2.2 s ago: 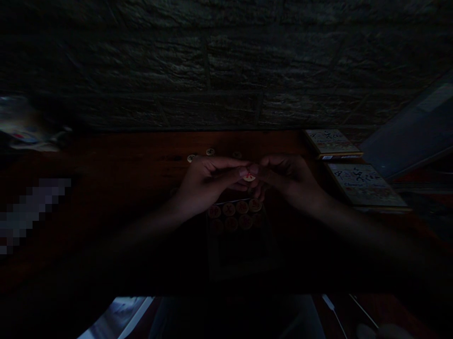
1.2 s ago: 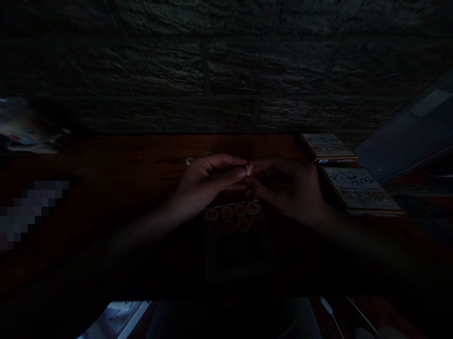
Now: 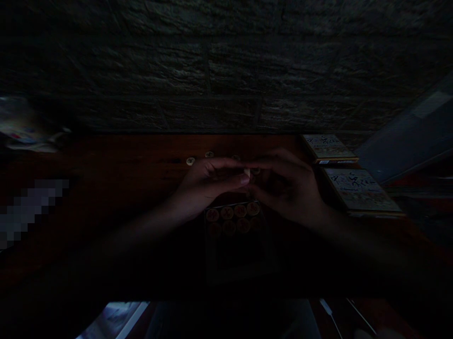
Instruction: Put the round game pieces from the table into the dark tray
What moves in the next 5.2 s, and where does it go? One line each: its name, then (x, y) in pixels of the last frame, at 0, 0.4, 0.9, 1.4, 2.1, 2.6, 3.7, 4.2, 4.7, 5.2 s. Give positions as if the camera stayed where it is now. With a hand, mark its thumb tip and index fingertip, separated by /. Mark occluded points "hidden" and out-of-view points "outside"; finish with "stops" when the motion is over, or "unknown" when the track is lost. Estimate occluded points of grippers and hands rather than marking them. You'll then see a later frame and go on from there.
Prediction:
left hand: (252, 179)/(251, 168) (251, 182)/(251, 166) (251, 184)/(251, 167) (251, 175)/(254, 172) (251, 173)/(255, 172) (253, 185)/(251, 170) (256, 183)/(253, 176) (251, 178)/(248, 168) (248, 174)/(248, 166) (258, 187)/(256, 175)
right hand: (248, 187)/(243, 169) (249, 186)/(244, 169) (248, 187)/(244, 170) (247, 187)/(243, 167) (248, 186)/(243, 168) (249, 186)/(243, 169) (247, 175)/(253, 179) (249, 172)/(247, 175) (245, 185)/(248, 169) (249, 173)/(251, 181)

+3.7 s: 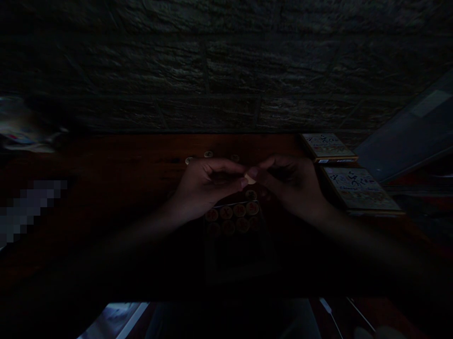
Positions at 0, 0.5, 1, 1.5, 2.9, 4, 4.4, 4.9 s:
left hand: (255, 183)/(252, 176) (250, 178)/(247, 167) (247, 174)/(247, 166) (257, 186)/(255, 174) (251, 176)/(246, 175) (247, 167)/(250, 167) (251, 173)/(254, 169) (250, 168)/(252, 173)
right hand: (246, 174)/(252, 178) (248, 172)/(246, 175) (244, 185)/(247, 168) (248, 173)/(250, 180) (244, 189)/(240, 179) (246, 182)/(240, 168) (245, 189)/(238, 172) (246, 188)/(244, 174)

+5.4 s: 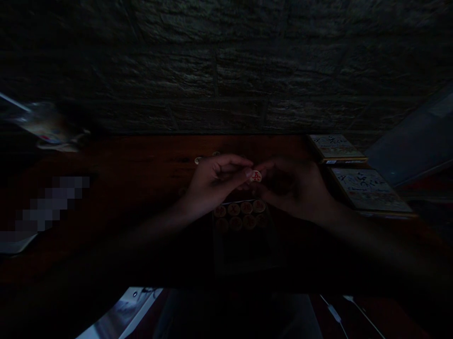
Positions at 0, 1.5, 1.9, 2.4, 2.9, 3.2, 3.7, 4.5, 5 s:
round wooden game piece with red character: (256, 176) (262, 220) stops
round wooden game piece with red character: hidden hidden hidden hidden (197, 192) (197, 192) (199, 190) (218, 165) (234, 165)
left hand: (259, 171)/(254, 167) (252, 174)/(254, 178) (254, 181)/(258, 188) (254, 179)/(257, 185) (221, 132)/(227, 138) (204, 159)/(205, 161) (206, 193)/(203, 191) (224, 165)/(220, 159) (237, 170)/(235, 160)
right hand: (255, 189)/(253, 178) (278, 230)/(261, 221) (279, 230)/(265, 229) (276, 225)/(267, 224) (260, 167)/(257, 173) (243, 146)/(240, 153) (249, 157)/(247, 164) (244, 159)/(239, 163) (231, 170)/(232, 172)

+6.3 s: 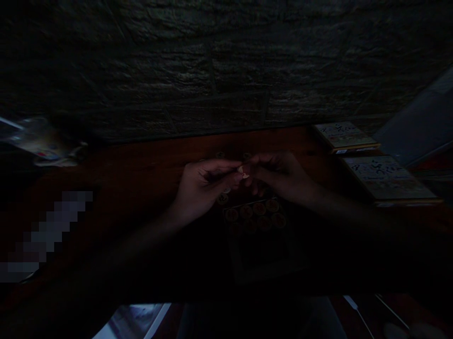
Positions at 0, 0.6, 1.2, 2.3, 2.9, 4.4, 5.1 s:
right hand: (237, 172)/(242, 176) (238, 176)/(242, 176) (235, 187)/(240, 179) (236, 178)/(240, 177) (235, 189)/(239, 177) (235, 180)/(243, 178) (236, 185)/(240, 178)

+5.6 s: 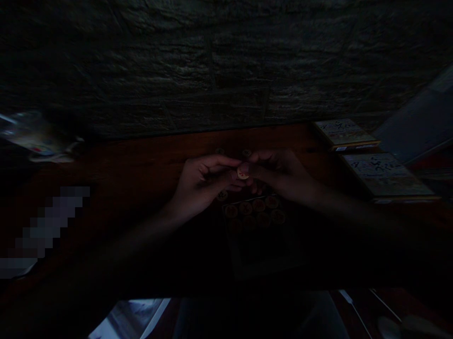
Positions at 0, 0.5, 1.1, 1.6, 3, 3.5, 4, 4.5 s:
left hand: (246, 172)/(245, 166) (246, 172)/(243, 166) (250, 180)/(248, 164) (247, 174)/(241, 160) (246, 171)/(242, 156) (243, 171)/(239, 161) (245, 167)/(245, 161) (245, 168)/(245, 165)
right hand: (235, 172)/(243, 176) (235, 182)/(241, 175) (242, 164)/(246, 173) (244, 164)/(245, 156) (242, 163)/(242, 162) (237, 182)/(238, 166) (240, 180)/(233, 162) (238, 185)/(233, 164)

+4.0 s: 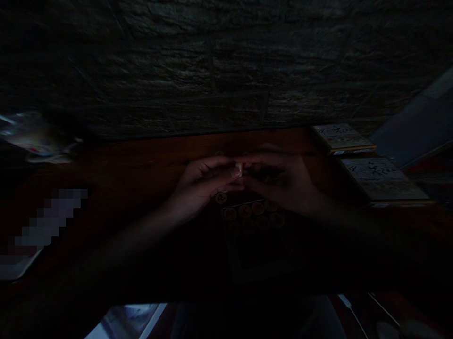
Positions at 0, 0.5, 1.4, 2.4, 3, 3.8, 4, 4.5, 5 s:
left hand: (245, 170)/(245, 164) (245, 171)/(245, 168) (245, 174)/(245, 167) (245, 170)/(247, 169) (243, 172)/(247, 167) (246, 177)/(244, 169) (245, 172)/(243, 165) (248, 178)/(247, 168) (246, 179)/(244, 162)

